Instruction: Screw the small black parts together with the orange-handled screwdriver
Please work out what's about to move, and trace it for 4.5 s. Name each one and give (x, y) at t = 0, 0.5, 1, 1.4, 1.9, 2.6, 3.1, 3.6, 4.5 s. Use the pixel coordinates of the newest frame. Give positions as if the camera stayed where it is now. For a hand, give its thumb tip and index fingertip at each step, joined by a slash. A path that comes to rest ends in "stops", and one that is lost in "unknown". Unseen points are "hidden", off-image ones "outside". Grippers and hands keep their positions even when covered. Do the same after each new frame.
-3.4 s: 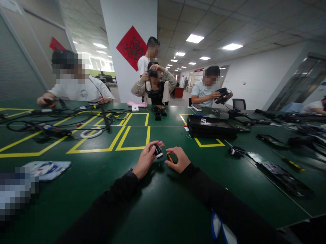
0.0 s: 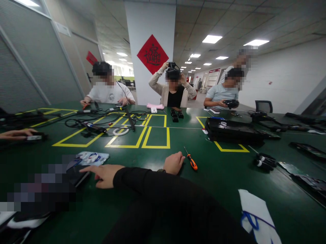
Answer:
left hand: (184, 158)/(182, 160) (184, 157)/(182, 159) (184, 152)/(185, 152) (191, 152)/(190, 154) (191, 152)/(192, 154) (200, 167)/(200, 163) stops
right hand: (97, 186)/(82, 172) (91, 181)/(78, 168) (176, 154)/(174, 152) (192, 156)/(190, 155) (196, 152)/(195, 151) (277, 167)/(277, 166) (275, 168)/(274, 166) (273, 168)/(272, 166) (270, 167)/(268, 163)

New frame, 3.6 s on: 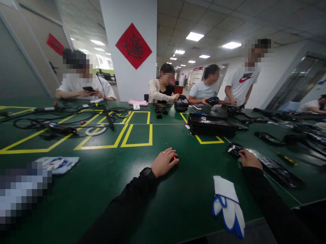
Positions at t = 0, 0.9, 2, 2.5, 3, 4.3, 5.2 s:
orange-handled screwdriver: (173, 157) (173, 157) (173, 157) (177, 166) hidden (173, 159) (168, 147)
small black part with white label: hidden hidden hidden hidden hidden (137, 152) (151, 143)
bunch of small black parts: (235, 150) (236, 149) (227, 143) (175, 137) (112, 148) (120, 145) (120, 145)
left hand: (179, 160)/(179, 157) (179, 160)/(179, 157) (180, 165)/(179, 159) (183, 171)/(182, 160) (183, 169)/(184, 161) (139, 153)/(134, 151) (156, 143)/(155, 140)
right hand: (240, 154)/(239, 152) (238, 154)/(236, 150) (220, 144)/(224, 139) (173, 141)/(173, 135) (110, 156)/(110, 145) (171, 158)/(170, 152) (170, 146)/(171, 147)

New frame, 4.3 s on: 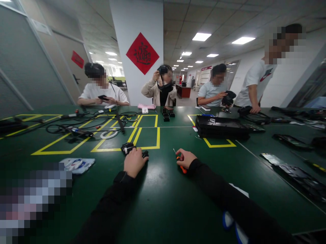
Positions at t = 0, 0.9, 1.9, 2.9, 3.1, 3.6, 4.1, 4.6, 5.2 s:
orange-handled screwdriver: (181, 163) (175, 150) (176, 152) (176, 153) (176, 153) (176, 153) (171, 161) (184, 151) (184, 153)
small black part with white label: (145, 155) (158, 146) (160, 148) (160, 148) (160, 148) (160, 148) (159, 150) (162, 152) (163, 153)
left hand: (147, 156)/(142, 154) (163, 147)/(162, 143) (165, 147)/(164, 146) (166, 148)/(164, 147) (166, 149)/(164, 146) (165, 148)/(164, 147) (160, 145)/(159, 144) (164, 146)/(165, 146) (163, 144)/(167, 147)
right hand: (178, 162)/(177, 156) (177, 150)/(178, 151) (178, 154)/(176, 151) (177, 153)/(176, 154) (177, 155)/(176, 153) (177, 156)/(177, 153) (172, 158)/(173, 153) (178, 148)/(177, 147) (177, 151)/(177, 150)

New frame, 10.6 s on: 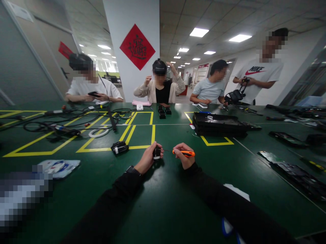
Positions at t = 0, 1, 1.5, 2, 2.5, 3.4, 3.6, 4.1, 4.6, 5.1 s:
right hand: (175, 150)/(175, 150) (175, 152)/(172, 149) (175, 150)/(173, 149) (176, 151)/(174, 151) (175, 151)/(173, 150) (176, 153)/(173, 151) (176, 151)/(172, 151) (176, 151)/(172, 150) (174, 154)/(171, 152) (173, 156)/(171, 156)

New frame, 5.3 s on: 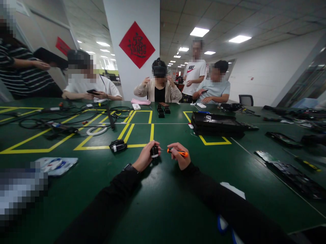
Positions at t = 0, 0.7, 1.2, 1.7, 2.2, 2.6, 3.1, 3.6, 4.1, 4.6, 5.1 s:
right hand: (172, 151)/(169, 149) (172, 154)/(170, 152) (172, 152)/(171, 151) (173, 151)/(170, 149) (171, 154)/(169, 152) (171, 152)/(170, 152) (173, 151)/(172, 151) (171, 150)/(173, 149) (173, 150)/(177, 147) (173, 150)/(172, 150) (174, 149)/(172, 151)

